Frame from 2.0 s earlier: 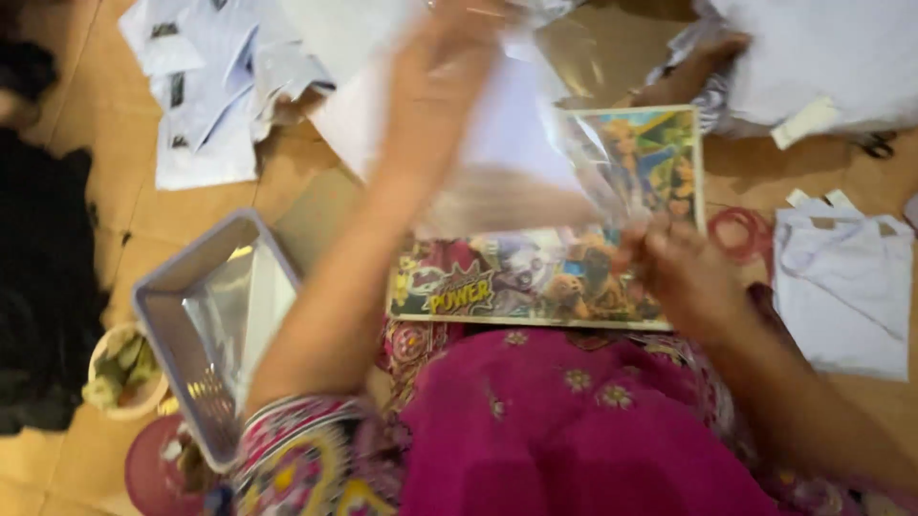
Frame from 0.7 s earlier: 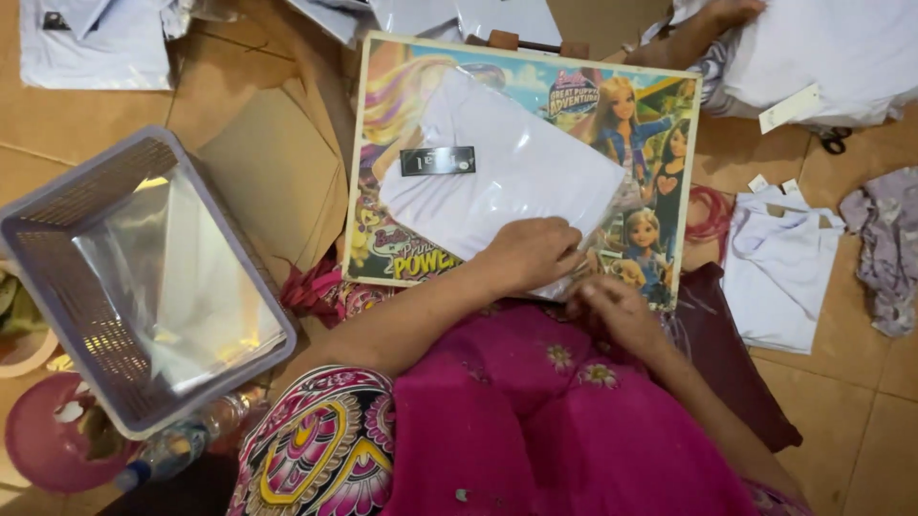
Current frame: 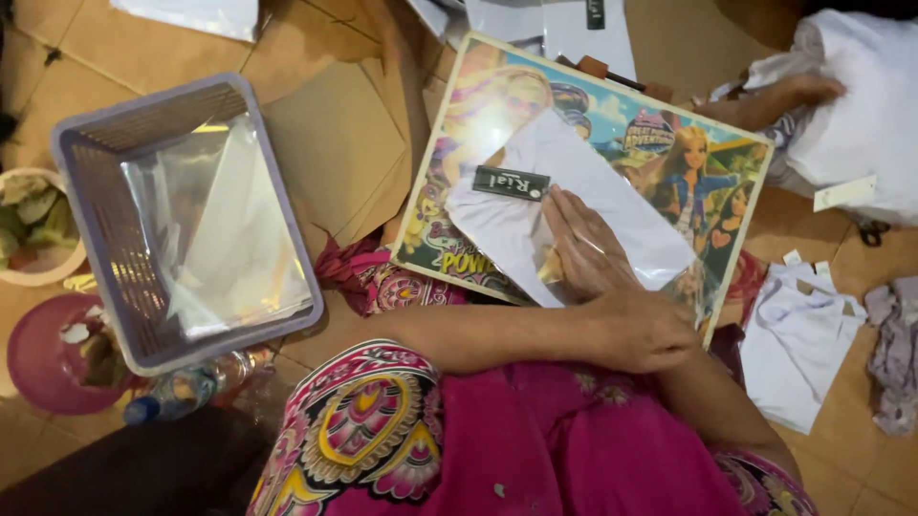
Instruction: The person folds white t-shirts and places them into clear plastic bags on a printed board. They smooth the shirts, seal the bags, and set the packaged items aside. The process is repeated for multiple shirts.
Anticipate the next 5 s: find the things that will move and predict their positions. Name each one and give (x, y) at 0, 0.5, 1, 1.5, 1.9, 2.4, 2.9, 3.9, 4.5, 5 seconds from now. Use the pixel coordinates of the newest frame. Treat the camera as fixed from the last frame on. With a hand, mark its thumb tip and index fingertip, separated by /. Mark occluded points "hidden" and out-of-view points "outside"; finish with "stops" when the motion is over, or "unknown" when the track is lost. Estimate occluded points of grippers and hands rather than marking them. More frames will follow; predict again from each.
white t-shirt with black label in clear bag: (567, 215) (570, 215) (567, 206) (572, 199) (564, 196) (562, 187) (569, 186) (584, 184) (581, 188) (575, 193)
left hand: (689, 357)/(673, 351) (503, 180)/(495, 151) (478, 191)/(471, 152) (477, 189)/(471, 151) (471, 183)/(470, 155) (474, 191)/(463, 142) (492, 206)/(482, 153) (515, 198)/(505, 143) (539, 174)/(525, 120) (542, 179)/(528, 122)
right hand: (550, 260)/(549, 202) (536, 208)/(532, 173) (508, 208)/(518, 175) (532, 199)/(527, 188) (506, 194)/(503, 178) (478, 191)/(479, 156) (479, 168)/(487, 127) (507, 148)/(513, 113) (523, 155)/(542, 107) (606, 238)/(628, 199)

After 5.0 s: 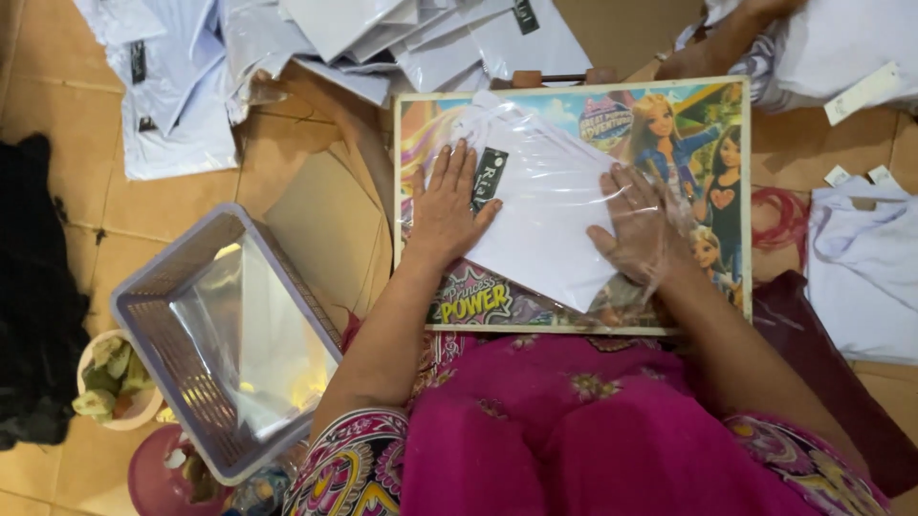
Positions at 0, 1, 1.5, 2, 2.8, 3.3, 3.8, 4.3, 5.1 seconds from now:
white t-shirt with black label in clear bag: (542, 201) (534, 215) (653, 62) (566, 131) (567, 130) (569, 123) (572, 122) (572, 120) (587, 167)
left hand: (503, 201)/(473, 152) (581, 179)/(588, 163) (561, 112)/(595, 104) (528, 262)/(558, 241) (536, 252)/(566, 238) (538, 252)/(567, 239) (537, 254)/(566, 240) (537, 253)/(567, 240) (502, 302)/(525, 282)
right hand: (590, 233)/(602, 186) (723, 219)/(713, 207) (734, 215)/(722, 207) (705, 253)/(697, 243) (578, 284)/(585, 278) (577, 288)/(581, 272) (574, 282)/(577, 270) (575, 284)/(581, 269) (716, 360)/(716, 353)

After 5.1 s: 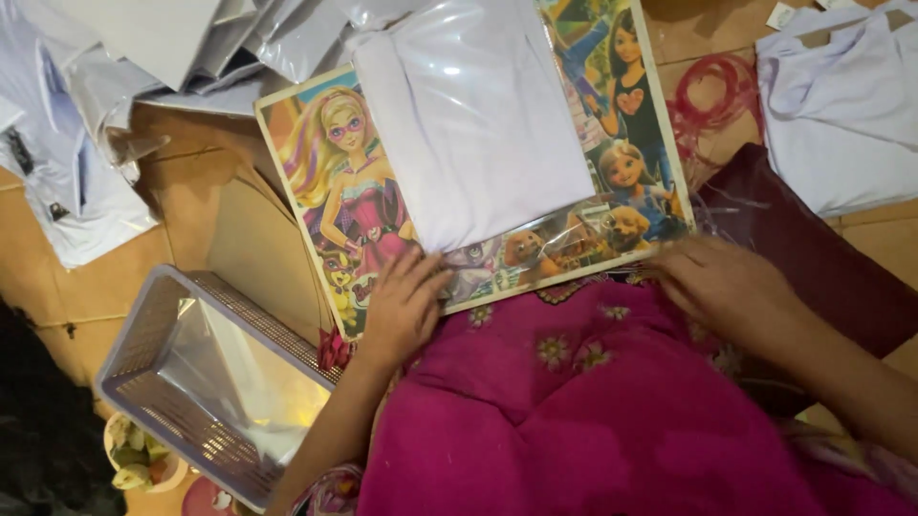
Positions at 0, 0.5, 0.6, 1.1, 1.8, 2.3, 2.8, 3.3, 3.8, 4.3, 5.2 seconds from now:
white t-shirt with black label in clear bag: (473, 126) (466, 129) (466, 125) (464, 129) (465, 126) (459, 137) (463, 140) (473, 115) (477, 117) (471, 121) (376, 204)
left hand: (434, 295)/(448, 269) (444, 293)/(448, 274) (443, 287)/(445, 274) (424, 270)/(428, 267) (420, 268)/(423, 264) (417, 270)/(420, 264) (425, 271)/(424, 268) (427, 237)/(416, 241) (424, 248)/(421, 230) (438, 275)/(417, 228) (336, 276)/(360, 259)
right hand: (663, 288)/(663, 281) (598, 220)/(581, 208) (594, 217)/(581, 203) (590, 236)/(581, 218) (586, 246)/(575, 230) (594, 246)/(588, 208) (582, 221)/(577, 217) (569, 180)/(576, 178) (576, 173)/(582, 153) (574, 181)/(575, 167) (574, 227)/(563, 222)

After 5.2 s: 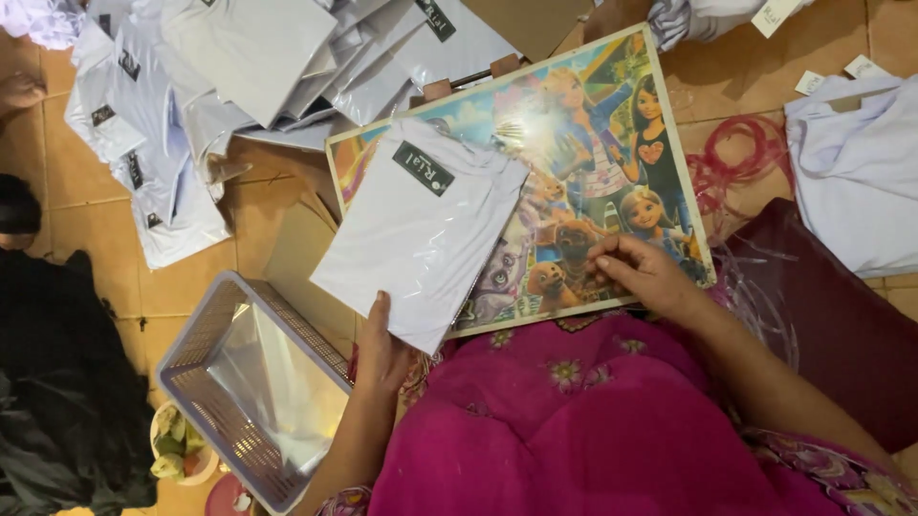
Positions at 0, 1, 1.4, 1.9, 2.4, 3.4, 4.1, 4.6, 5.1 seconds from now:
white t-shirt with black label in clear bag: (420, 232) (299, 37) stops
clear plastic bag: hidden hidden (282, 393) (287, 370) (351, 331) (585, 188) (607, 173) (603, 161) (490, 188)
folded white t-shirt with white tag: (861, 172) (861, 172) (861, 172) (861, 172) (861, 172) (891, 181) (916, 156) outside outside
left hand: (380, 286)/(402, 275) (244, 304)/(231, 303) (347, 394)/(333, 406) (319, 387)/(322, 397) unknown
right hand: (600, 260)/(590, 256) (600, 252)/(590, 256) (602, 247)/(593, 250) (616, 242)/(607, 240) outside (912, 248)/(914, 260) outside outside outside

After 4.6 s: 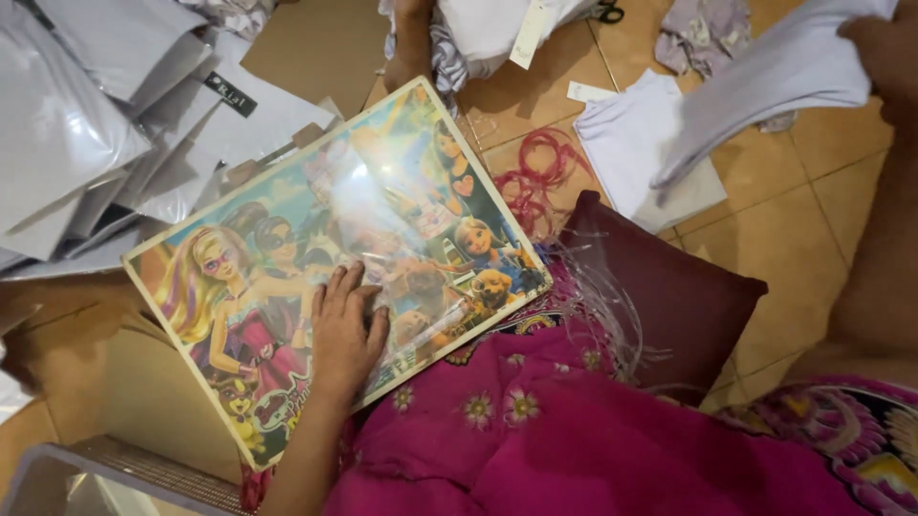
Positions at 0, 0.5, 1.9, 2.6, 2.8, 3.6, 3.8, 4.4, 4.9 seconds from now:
clear plastic bag: (384, 222) (269, 286) (245, 282) (249, 295) (292, 275) (292, 275) (292, 275) (292, 275) (306, 271)
folded white t-shirt with white tag: (782, 72) (541, 37) (400, 256) (426, 280) (432, 278) (467, 264) (469, 259) (477, 243) (504, 237)
left hand: (383, 310)/(378, 291) (388, 325)/(371, 281) (359, 336)/(322, 306) (370, 342)/(344, 302) (375, 337)/(352, 291) (402, 315)/(374, 267) (413, 312)/(380, 257) (489, 261)/(477, 212) (384, 321)/(378, 291)
right hand: (839, 22)/(858, 12) outside (441, 206)/(431, 173) (502, 240)/(510, 240) (524, 265)/(522, 248) (523, 236)/(528, 217) (516, 229)/(515, 206) (491, 239)/(482, 210) (524, 228)/(516, 217)

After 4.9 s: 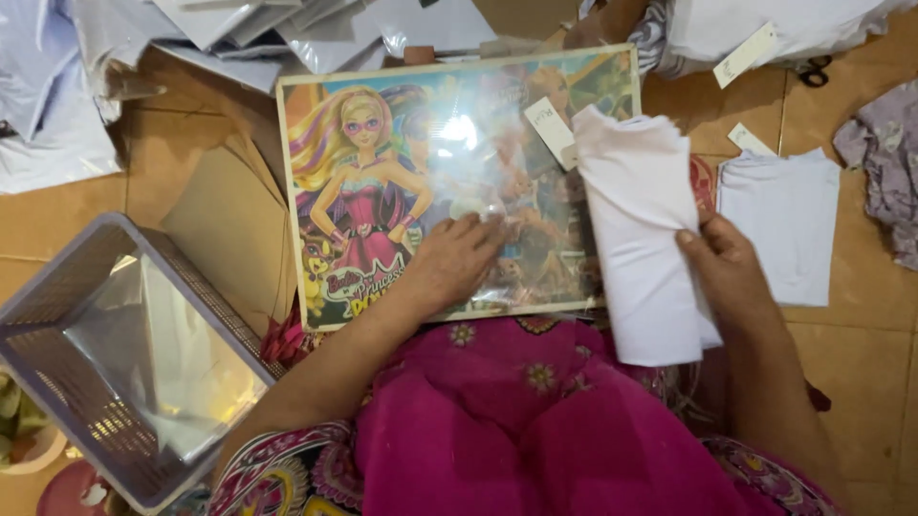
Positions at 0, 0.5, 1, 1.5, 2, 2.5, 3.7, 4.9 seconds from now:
clear plastic bag: (505, 172) (469, 180) (457, 175) (476, 167) (450, 160) (468, 166) (468, 140) (471, 131)
folded white t-shirt with white tag: (643, 236) (649, 295) (609, 302) (600, 266) (586, 290) (563, 243) (529, 220) (523, 223)
left hand: (496, 257)/(505, 228) (511, 251)/(511, 229) (496, 216)/(503, 214) (497, 187)/(492, 183) (503, 179)/(494, 179) (470, 190)/(460, 161) (449, 234)/(453, 242) (460, 241)/(461, 222)
right hand: (680, 236)/(675, 223) (685, 284)/(672, 273) (637, 289)/(617, 272) (614, 238)/(602, 227) (577, 245)/(567, 234) (590, 223)/(586, 206) (587, 214)/(584, 181) (440, 191)/(433, 143)

